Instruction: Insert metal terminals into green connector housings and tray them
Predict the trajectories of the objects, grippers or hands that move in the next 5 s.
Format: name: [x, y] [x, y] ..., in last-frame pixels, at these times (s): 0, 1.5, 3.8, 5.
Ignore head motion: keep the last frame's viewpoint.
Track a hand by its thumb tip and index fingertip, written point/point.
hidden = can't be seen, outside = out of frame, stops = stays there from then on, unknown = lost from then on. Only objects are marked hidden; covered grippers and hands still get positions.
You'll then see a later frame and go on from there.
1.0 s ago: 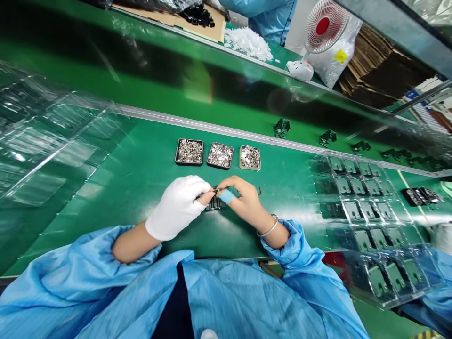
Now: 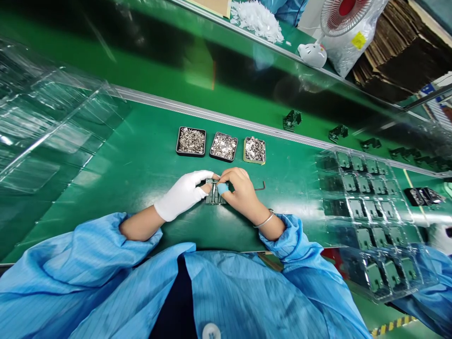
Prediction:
green connector housing: [215, 192] [258, 103] stops
green connector housing: hidden hidden [71, 167] [217, 195]
left hand: [214, 183]/[218, 181] [215, 183]/[215, 174] [131, 192]/[137, 171] [190, 137]/[187, 139]
right hand: [222, 185]/[219, 186] [220, 184]/[219, 179] [215, 177]/[207, 160] [231, 187]/[225, 170]

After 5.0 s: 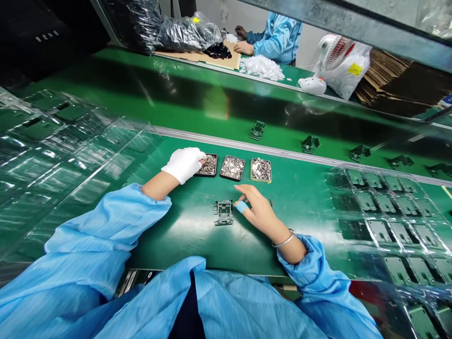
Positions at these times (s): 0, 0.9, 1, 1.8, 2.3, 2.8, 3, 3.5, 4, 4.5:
left hand: [203, 161]/[202, 163] [202, 164]/[202, 166] [203, 166]/[203, 167] [205, 166]/[203, 170] [216, 197]/[221, 195] [213, 190]/[216, 192] [217, 194]/[219, 196] [219, 219]/[217, 226] [225, 224]/[220, 197] [225, 230]/[222, 203]
right hand: [237, 204]/[232, 189] [236, 202]/[231, 190] [237, 201]/[232, 191] [230, 193]/[224, 183] [244, 195]/[236, 195] [243, 203]/[238, 204] [239, 198]/[237, 199] [221, 224]/[224, 221] [236, 204]/[236, 206] [232, 213]/[226, 212]

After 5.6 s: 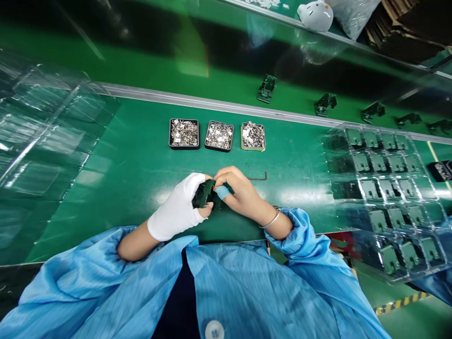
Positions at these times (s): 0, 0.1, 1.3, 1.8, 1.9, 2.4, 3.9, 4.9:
left hand: [213, 200]/[212, 182] [213, 198]/[213, 180] [200, 186]/[192, 160] [194, 165]/[197, 157] [193, 164]/[197, 157] [202, 167]/[200, 173] [206, 193]/[210, 179] [205, 190]/[206, 183]
right hand: [223, 190]/[217, 190] [222, 188]/[217, 190] [226, 137]/[221, 139] [228, 137]/[223, 135] [227, 135]/[223, 134] [197, 167]/[204, 168] [222, 187]/[214, 186] [222, 190]/[211, 189]

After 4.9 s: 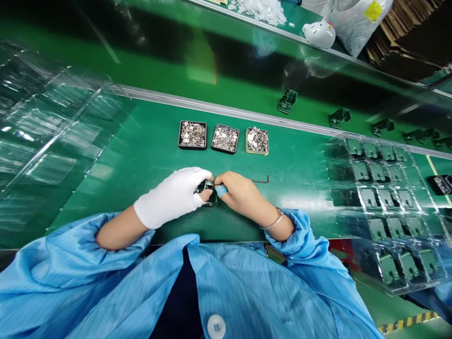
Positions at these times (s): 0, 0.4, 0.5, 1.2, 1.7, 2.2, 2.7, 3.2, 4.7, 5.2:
green connector housing: [209, 192] [210, 199] [210, 193] [211, 185] [211, 185] [211, 183] [216, 182] [218, 184] stops
thin L-shaped hex key: [255, 182] [255, 182] [255, 182] [242, 181] [241, 179] [253, 171] stops
left hand: [210, 189]/[210, 183] [209, 183]/[209, 185] [211, 180]/[212, 171] [207, 194]/[205, 175] [206, 195]/[206, 176] [208, 193]/[206, 172] [212, 193]/[215, 174] [211, 192]/[214, 170] [246, 127]/[244, 137] [213, 181]/[220, 174]
right hand: [226, 190]/[215, 188] [223, 190]/[215, 189] [226, 187]/[218, 186] [233, 186]/[224, 184] [233, 188]/[225, 188] [230, 178]/[229, 177] [254, 160]/[246, 152] [269, 147]/[264, 145] [238, 171]/[237, 170] [228, 174]/[227, 174]

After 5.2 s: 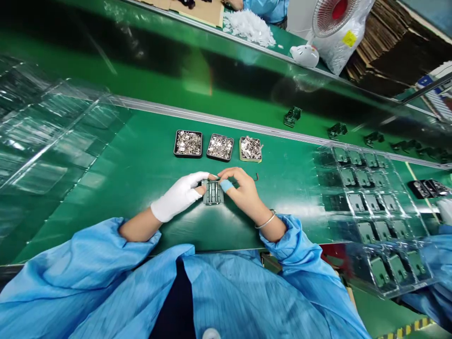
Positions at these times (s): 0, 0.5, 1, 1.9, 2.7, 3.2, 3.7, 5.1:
green connector housing: [213, 193] [212, 194] [214, 195] [242, 113] [253, 109] stops
green connector housing: hidden hidden hidden hidden hidden hidden [165, 181] [213, 199]
left hand: [209, 187]/[215, 180] [210, 187]/[215, 180] [213, 181]/[212, 178] [203, 179]/[204, 178] [65, 168]/[77, 172] unknown
right hand: [223, 181]/[222, 181] [218, 185]/[217, 186] [218, 183]/[217, 179] [241, 109]/[249, 107] [235, 190]/[222, 186] [235, 187]/[225, 184] [202, 201]/[197, 166] [214, 185]/[201, 182]

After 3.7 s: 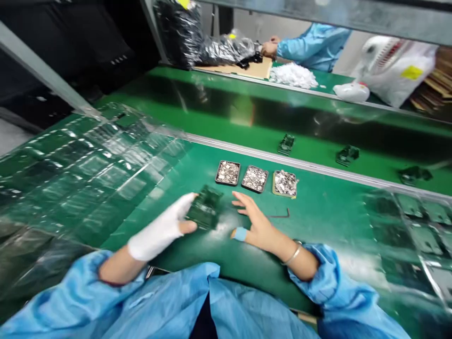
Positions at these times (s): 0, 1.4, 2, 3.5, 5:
green connector housing: [206, 208] [242, 232] [242, 232] [239, 225] [241, 225]
left hand: [196, 215]/[204, 193] [240, 209]/[232, 215] [239, 227]/[228, 230] [243, 234]/[247, 215] [241, 223]/[244, 213]
right hand: [232, 232]/[233, 197] [244, 217]/[234, 212] [240, 234]/[239, 235] [251, 223]/[247, 224] [250, 227]/[243, 223]

